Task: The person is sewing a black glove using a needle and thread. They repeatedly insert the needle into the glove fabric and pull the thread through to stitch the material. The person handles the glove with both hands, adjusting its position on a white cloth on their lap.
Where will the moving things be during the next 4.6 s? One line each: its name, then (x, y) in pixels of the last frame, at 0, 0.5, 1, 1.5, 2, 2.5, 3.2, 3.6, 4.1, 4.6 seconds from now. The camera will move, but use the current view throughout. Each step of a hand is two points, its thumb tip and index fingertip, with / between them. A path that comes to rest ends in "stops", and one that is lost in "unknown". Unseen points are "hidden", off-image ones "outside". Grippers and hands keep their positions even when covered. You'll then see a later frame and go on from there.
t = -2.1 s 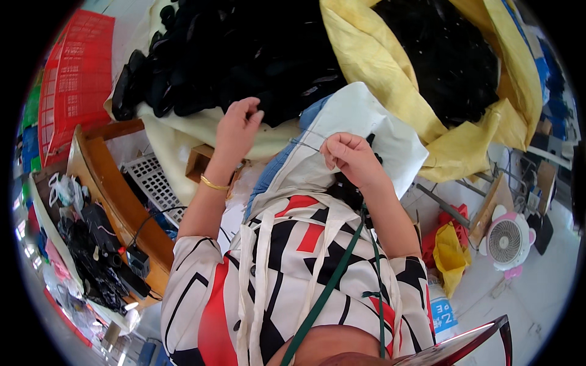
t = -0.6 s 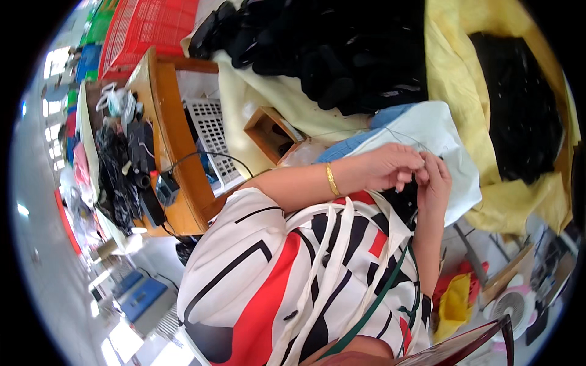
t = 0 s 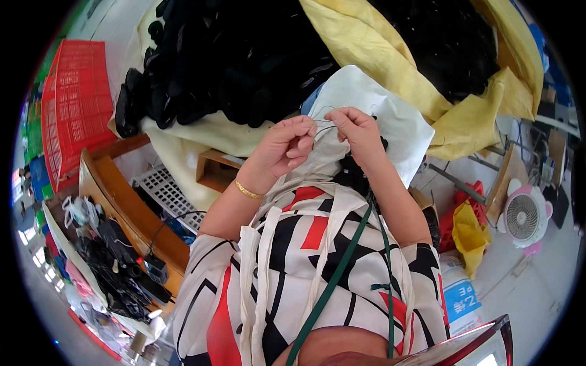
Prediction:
needle with black thread: (323, 126) (328, 133) (343, 129) (365, 128) (367, 128) (367, 127) (364, 129) (367, 130) (360, 134) (350, 143)
left hand: (308, 123)/(310, 134) (311, 105)/(316, 114) (327, 100)/(334, 108) (313, 87)/(323, 94) (377, 148)/(377, 147) (369, 143)/(371, 143) (364, 144)/(365, 144) (365, 130)/(366, 132) (357, 134)/(355, 133) (328, 140)/(329, 145)
right hand: (336, 111)/(326, 117) (329, 149)/(333, 151) (352, 142)/(353, 138) (377, 136)/(370, 129) (387, 136)/(382, 138) (385, 136)/(375, 132) (379, 138)/(375, 138) (377, 141)/(373, 141) (379, 137)/(373, 141) (381, 137)/(376, 140)

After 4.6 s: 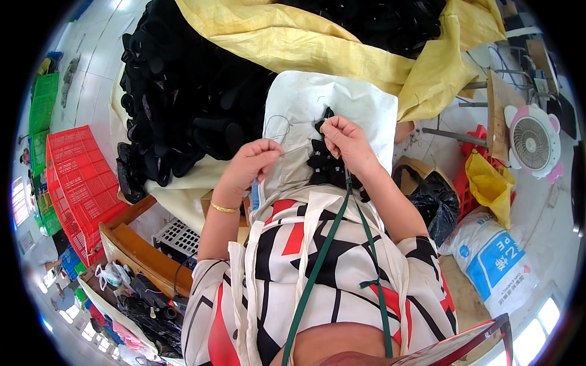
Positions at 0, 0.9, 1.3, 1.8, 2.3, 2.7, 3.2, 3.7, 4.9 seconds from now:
needle with black thread: (298, 145) (282, 151) (278, 145) (279, 147) (291, 144) (292, 146) (291, 147) (293, 146) (285, 137)
left hand: (276, 150)/(281, 154) (295, 174)/(292, 173) (285, 163)/(280, 150) (265, 135)/(272, 138) (280, 135)/(284, 142) (277, 134)/(281, 140) (277, 131)/(283, 135) (284, 133)/(289, 137) (281, 135)/(277, 137)
right hand: (325, 125)/(323, 131) (283, 150)/(282, 153) (285, 151)/(287, 150) (288, 155)/(290, 156) (299, 148)/(300, 141) (301, 147)/(302, 147) (297, 146)/(295, 144) (298, 144)/(301, 147) (290, 144)/(294, 143)

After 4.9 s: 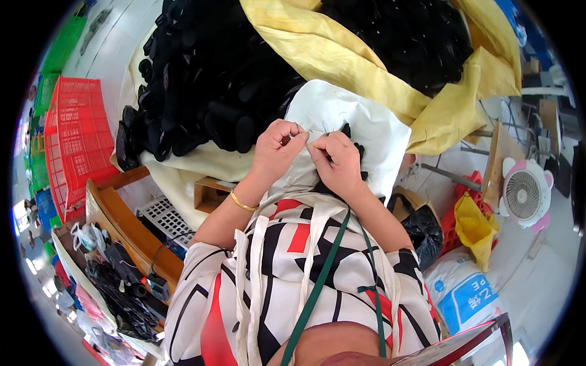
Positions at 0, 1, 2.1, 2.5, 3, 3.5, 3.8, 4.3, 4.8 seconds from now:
needle with black thread: (309, 140) (344, 150) (311, 129) (273, 144) (252, 150) (292, 114) (317, 97) (393, 92) (426, 137)
left hand: (305, 138)/(300, 138) (262, 125)/(264, 127) (306, 130)/(313, 128) (212, 151)/(211, 153) (223, 161)/(222, 165) (255, 161)/(253, 168) (230, 155)/(228, 166) (254, 120)/(255, 125) (310, 130)/(307, 136)
right hand: (313, 148)/(317, 148) (395, 157)/(393, 160) (314, 139)/(311, 141) (289, 132)/(290, 135) (234, 151)/(237, 144) outside (497, 26)/(497, 26) (559, 113)/(560, 116) (543, 170)/(542, 171)

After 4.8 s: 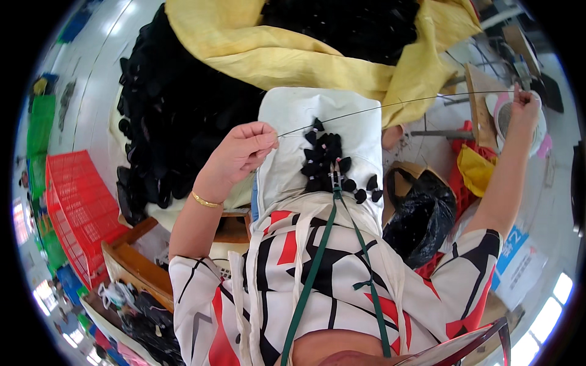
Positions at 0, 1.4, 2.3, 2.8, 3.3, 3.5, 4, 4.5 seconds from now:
needle with black thread: (394, 103) (303, 151) (311, 142) (311, 137) (303, 133) (306, 131) stops
thread snips on green strap: (335, 176) (335, 176) (335, 176) (335, 176) (345, 178) (335, 162) (304, 151) (310, 161)
left hand: (272, 135)/(272, 142) (280, 157)/(279, 153) (300, 155)/(298, 155) (300, 152)/(298, 152) (303, 138)/(301, 140) (306, 136)/(304, 138) stops
right hand: (528, 94)/(528, 95) (329, 139)/(332, 144) (332, 126)/(334, 128) (333, 139)/(345, 138) (340, 176)/(348, 170) (325, 161)/(331, 158) (306, 158)/(307, 165) (308, 166)/(312, 165)

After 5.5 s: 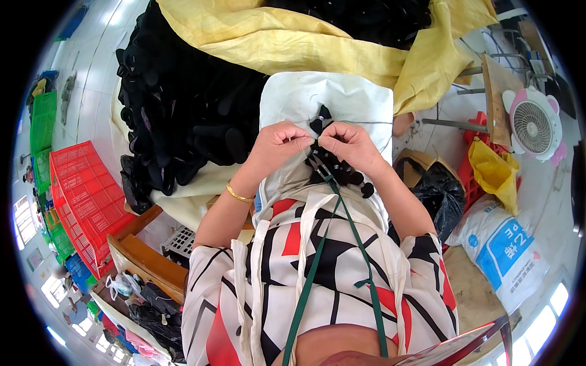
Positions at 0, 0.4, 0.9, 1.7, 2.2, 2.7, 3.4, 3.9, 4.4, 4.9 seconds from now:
needle with black thread: (316, 138) (308, 139) (316, 141) (314, 136) (299, 130) (360, 129) (373, 120) (374, 118) (351, 108) (331, 106)
small black fabric bow: (382, 182) (382, 182) (382, 182) (382, 182) (382, 182) (382, 182) (382, 182) (386, 181) (347, 149) (321, 146)
left hand: (307, 141)/(307, 138) (307, 128)/(310, 134) (313, 147)/(312, 148) (311, 143)/(300, 141) (260, 120)/(253, 122) (154, 126)/(149, 127) (251, 103)/(254, 92) (348, 179)/(356, 170) (338, 148)/(335, 146) (314, 151)/(315, 139)
right hand: (322, 140)/(323, 144) (309, 157)/(313, 152) (321, 135)/(325, 138) (318, 137)/(323, 142) (334, 141)/(336, 144) (440, 150)/(441, 149) (478, 158)/(476, 156) (383, 187)/(386, 180) (357, 151)/(349, 149) (328, 150)/(328, 147)

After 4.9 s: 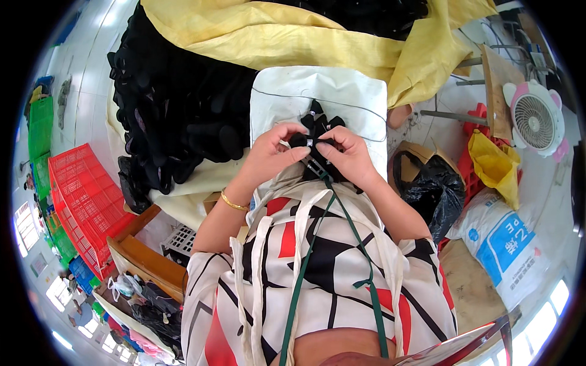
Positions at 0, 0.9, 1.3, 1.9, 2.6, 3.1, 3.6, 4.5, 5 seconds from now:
needle with black thread: (320, 101) (327, 101) (328, 101) (327, 101) (325, 102) (327, 102) (309, 130) (376, 130) (302, 128)
small black fabric bow: (310, 143) (299, 168) (299, 170) (300, 176) (309, 181) (302, 173) (300, 166) (283, 146) hidden
left hand: (304, 148)/(305, 136) (295, 168)/(300, 159) (289, 166)/(299, 160) (300, 178)/(302, 167) (298, 180)/(307, 174) (303, 176)/(301, 167) (293, 169)/(299, 159) (284, 150)/(281, 144) (259, 133)/(259, 127)
right hand: (319, 147)/(318, 143) (320, 167)/(315, 162) (321, 170)/(314, 165) (314, 175)/(310, 172) (315, 171)/(310, 165) (310, 167)/(312, 163) (322, 147)/(321, 154) (460, 128)/(463, 121) (341, 128)/(338, 128)

